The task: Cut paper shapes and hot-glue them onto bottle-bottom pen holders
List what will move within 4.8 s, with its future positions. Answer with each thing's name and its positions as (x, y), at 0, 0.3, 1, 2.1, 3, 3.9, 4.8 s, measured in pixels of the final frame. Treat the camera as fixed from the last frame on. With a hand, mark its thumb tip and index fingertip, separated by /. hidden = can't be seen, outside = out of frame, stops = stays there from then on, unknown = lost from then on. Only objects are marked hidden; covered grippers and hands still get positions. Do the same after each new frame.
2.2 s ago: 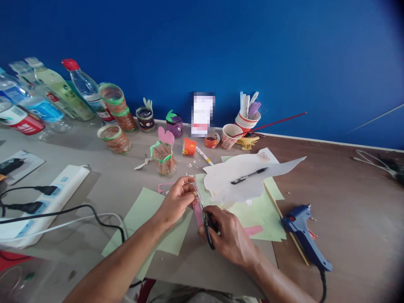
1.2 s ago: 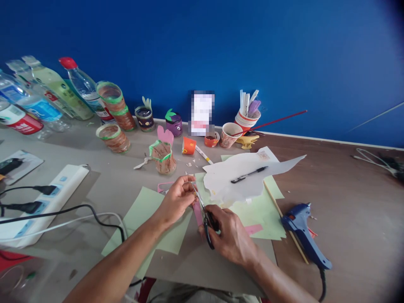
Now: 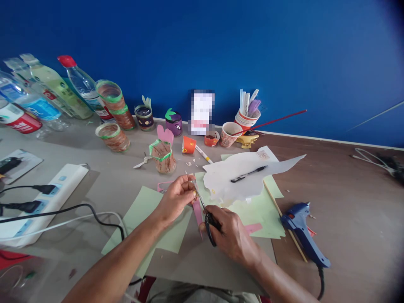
black-handled scissors: (206, 214) (217, 204) (217, 205) (219, 205) (234, 204) (225, 202) (216, 209)
small white paper cutout: (193, 183) (193, 182) (193, 186) (195, 188) (206, 193) (203, 191) (192, 185)
left hand: (198, 194)/(196, 181) (197, 193)/(195, 180) (193, 190)/(196, 189) (191, 189)/(200, 186) (201, 198)/(209, 192) (204, 193)/(203, 194) (193, 186)/(189, 179)
right hand: (207, 223)/(204, 221) (213, 209)/(209, 208) (218, 210)/(209, 209) (221, 211)/(210, 209) (243, 214)/(219, 205) (227, 208)/(216, 209) (219, 207)/(209, 219)

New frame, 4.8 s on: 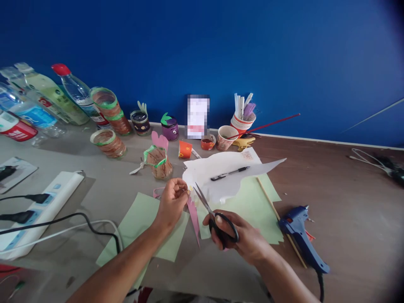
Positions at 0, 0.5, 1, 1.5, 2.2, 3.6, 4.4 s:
black-handled scissors: (212, 216) (211, 221) (228, 242) (230, 191) (225, 193) (217, 217) (219, 215)
large white paper sheet: (223, 175) (223, 175) (223, 175) (233, 187) (235, 184) (229, 185) (228, 184)
small white paper cutout: (188, 191) (186, 190) (189, 196) (195, 199) (194, 192) (191, 189) (190, 190)
left hand: (189, 192)/(185, 184) (187, 191)/(182, 178) (192, 199)/(187, 180) (198, 205)/(196, 183) (195, 193)/(194, 194) (193, 188)/(194, 190) (195, 188)/(194, 194)
right hand: (214, 215)/(205, 226) (213, 220)/(205, 231) (229, 249)/(226, 256) (224, 197)/(222, 191) (221, 196)/(216, 192) (217, 227)/(211, 224) (221, 222)/(214, 221)

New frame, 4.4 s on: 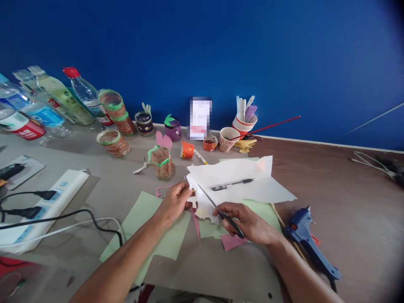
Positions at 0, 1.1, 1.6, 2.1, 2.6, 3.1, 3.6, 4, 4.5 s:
black-handled scissors: (220, 214) (224, 220) (224, 217) (225, 217) (223, 211) (222, 203) stops
left hand: (197, 187)/(196, 193) (192, 187)/(192, 191) (191, 186)/(191, 190) (192, 187)/(191, 191) (192, 188)/(190, 193) stops
right hand: (223, 222)/(215, 220) (224, 230)/(217, 227) (224, 222)/(220, 224) (223, 224)/(221, 227) (223, 218)/(218, 223) (224, 210)/(215, 209) (227, 207)/(214, 207) (223, 209)/(213, 207) (221, 209)/(216, 210)

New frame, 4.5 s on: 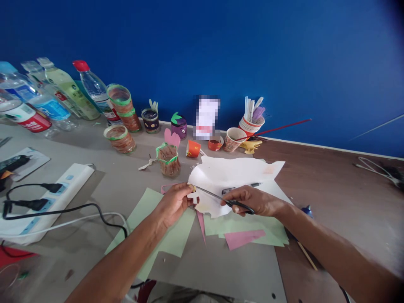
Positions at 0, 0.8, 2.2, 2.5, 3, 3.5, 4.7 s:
black-handled scissors: (227, 202) (225, 204) (224, 204) (225, 204) (226, 201) (252, 207) hidden
large white paper sheet: (235, 182) (238, 183) (236, 183) (236, 183) (245, 181) (275, 186) hidden
small white paper cutout: (193, 188) (194, 186) (194, 189) (195, 190) (193, 187) (198, 193) (201, 192)
left hand: (197, 186)/(194, 190) (199, 185)/(195, 185) (198, 191)/(196, 190) (199, 192)/(197, 192) (200, 189)/(195, 191) (205, 194)/(203, 194) (200, 192)/(199, 187)
right hand: (228, 208)/(221, 209) (224, 213)/(221, 211) (228, 211)/(222, 211) (229, 212)/(228, 215) (224, 208)/(223, 208) (248, 213)/(248, 214) unknown

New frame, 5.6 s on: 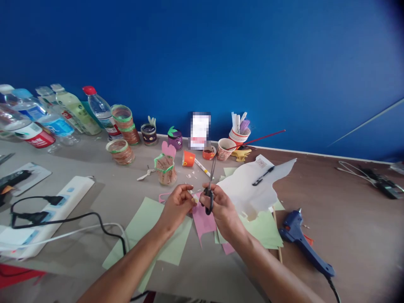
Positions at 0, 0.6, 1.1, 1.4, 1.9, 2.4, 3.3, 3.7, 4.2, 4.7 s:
black-handled scissors: (210, 189) (211, 186) (210, 186) (211, 193) (205, 218) stops
left hand: (198, 198)/(193, 189) (199, 194)/(197, 194) (201, 196)/(196, 202) (198, 195)/(193, 200) (197, 196)/(192, 202) (199, 202)/(196, 205) stops
right hand: (201, 197)/(205, 187) (204, 194)/(208, 186) (203, 192)/(206, 186) (207, 199)/(205, 194) (202, 227)/(200, 220) (202, 225)/(201, 222) stops

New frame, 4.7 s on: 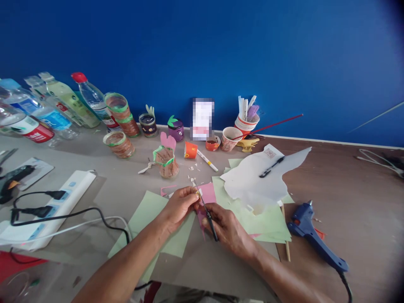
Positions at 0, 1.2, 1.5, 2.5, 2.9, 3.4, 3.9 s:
black-handled scissors: (208, 214) (212, 208) (218, 206) (219, 204) (215, 208) (208, 210) (207, 211)
left hand: (203, 197)/(199, 201) (202, 197)/(198, 198) (201, 198)/(195, 198) (202, 191)/(196, 195) (202, 189)/(196, 191) (201, 190)/(197, 194) (205, 194)/(201, 199)
right hand: (203, 220)/(201, 218) (207, 214)/(205, 211) (214, 210)/(209, 204) (215, 209)/(211, 203) (211, 213)/(208, 207) (209, 220)/(203, 211) (209, 219)/(203, 210)

